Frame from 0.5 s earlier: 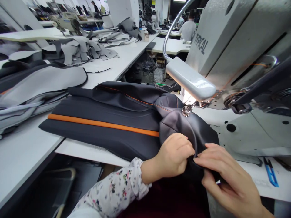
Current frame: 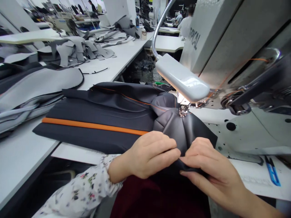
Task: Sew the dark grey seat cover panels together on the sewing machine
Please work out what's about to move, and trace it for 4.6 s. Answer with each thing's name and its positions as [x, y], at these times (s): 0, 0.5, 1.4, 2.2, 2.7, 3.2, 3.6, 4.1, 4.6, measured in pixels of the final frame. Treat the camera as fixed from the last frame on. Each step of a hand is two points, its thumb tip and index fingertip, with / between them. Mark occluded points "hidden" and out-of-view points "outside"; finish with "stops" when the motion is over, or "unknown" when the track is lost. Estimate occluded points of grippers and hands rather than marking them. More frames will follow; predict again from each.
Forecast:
dark grey seat cover with orange stripe: [134, 121] [133, 121] [133, 120] [135, 117] [134, 114] [132, 115] [131, 112] [133, 112] [132, 116]
left hand: [172, 163]/[179, 159] [180, 147]/[175, 149] [168, 137]/[181, 132] [169, 125]/[181, 126] [168, 127]/[179, 133] [176, 137]/[178, 137] [175, 135]/[182, 135] [174, 142]/[180, 135] [179, 137]/[173, 138]
right hand: [183, 169]/[180, 167] [200, 145]/[186, 138] [196, 136]/[187, 135] [196, 118]/[186, 117] [191, 145]/[183, 133] [195, 158]/[180, 144] [194, 167]/[187, 162] [185, 154]/[180, 157] [190, 150]/[183, 137]

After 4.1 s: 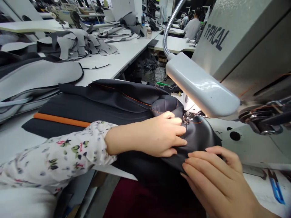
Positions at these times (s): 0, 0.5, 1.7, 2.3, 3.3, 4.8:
dark grey seat cover with orange stripe: [134, 115] [132, 120] [129, 117] [130, 112] [129, 109] [133, 124]
left hand: [176, 153]/[184, 144] [182, 147]/[176, 147] [181, 148]/[184, 145] [176, 141]/[181, 142] [179, 136]/[179, 139] [191, 136]/[185, 138]
right hand: [191, 171]/[184, 173] [195, 165]/[188, 149] [200, 155]/[190, 146] [198, 159]/[189, 143] [199, 144]/[189, 138] [200, 134]/[191, 131]

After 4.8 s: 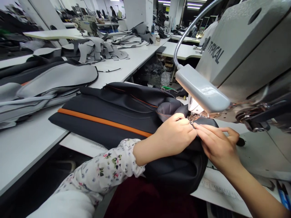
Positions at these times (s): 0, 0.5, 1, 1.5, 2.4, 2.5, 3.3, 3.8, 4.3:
dark grey seat cover with orange stripe: [141, 121] [144, 123] [142, 159] [145, 148] [144, 147] [144, 148] [140, 157] [140, 142] [137, 142]
left hand: [194, 134]/[188, 137] [198, 130]/[190, 130] [176, 136]/[192, 136] [178, 127]/[189, 137] [175, 129]/[188, 134] [176, 129]/[187, 134] [183, 133]/[187, 136] [188, 136]/[193, 133] [192, 137]/[197, 130]
right hand: [202, 135]/[194, 131] [164, 185]/[161, 169] [224, 181]/[213, 176] [208, 147]/[194, 130] [206, 143]/[192, 132] [206, 144]/[192, 132] [208, 139]/[193, 126] [204, 132]/[197, 122] [202, 126]/[196, 118]

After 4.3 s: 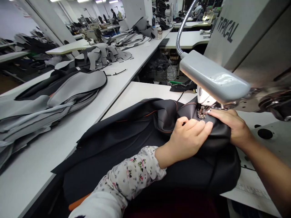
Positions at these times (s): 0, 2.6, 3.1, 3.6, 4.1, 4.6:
dark grey seat cover with orange stripe: [148, 139] [158, 138] [156, 138] [153, 141] [155, 140] [152, 136]
left hand: [205, 131]/[210, 124] [211, 143]/[207, 130] [208, 144]/[207, 132] [207, 145]/[205, 131] [204, 143]/[206, 130] [200, 135]/[206, 127]

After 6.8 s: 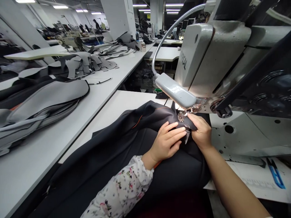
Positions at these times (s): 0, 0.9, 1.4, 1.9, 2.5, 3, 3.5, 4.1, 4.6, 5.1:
dark grey seat cover with orange stripe: [139, 147] [149, 156] [172, 133] [169, 136] [172, 122] [171, 122] [172, 120] [171, 119] [172, 119] [173, 133]
left hand: [180, 142]/[187, 135] [93, 155]/[101, 154] [166, 149]/[164, 150] [168, 113]/[177, 116] [179, 142]/[183, 129] [176, 135]/[178, 137] [177, 133]/[179, 134] [178, 134]/[181, 133] [177, 133]/[183, 131] [177, 129]/[182, 130]
right hand: [194, 124]/[186, 115] [203, 150]/[194, 133] [168, 150]/[172, 150] [189, 131]/[185, 128] [193, 131]/[190, 125] [190, 130]/[185, 125] [191, 125]/[185, 122] [192, 121]/[185, 119] [192, 120]/[185, 118] [193, 119]/[186, 117]

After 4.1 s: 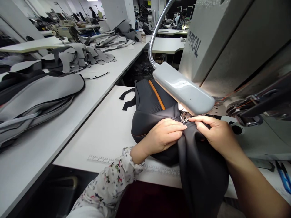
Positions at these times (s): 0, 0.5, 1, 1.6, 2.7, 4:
dark grey seat cover with orange stripe: [173, 120] [173, 120] [175, 135] [169, 132] [172, 131] [175, 135]
blue thread snips: [284, 177] [284, 177] [284, 177] [284, 177] hidden [228, 136]
left hand: [180, 138]/[184, 137] [179, 136]/[187, 135] [180, 132]/[185, 134] [222, 154]/[211, 143] [210, 140]/[206, 122] [205, 142]/[207, 121]
right hand: [198, 122]/[188, 120] [197, 121]/[189, 118] [198, 120]/[190, 117] [207, 157]/[197, 146] unknown

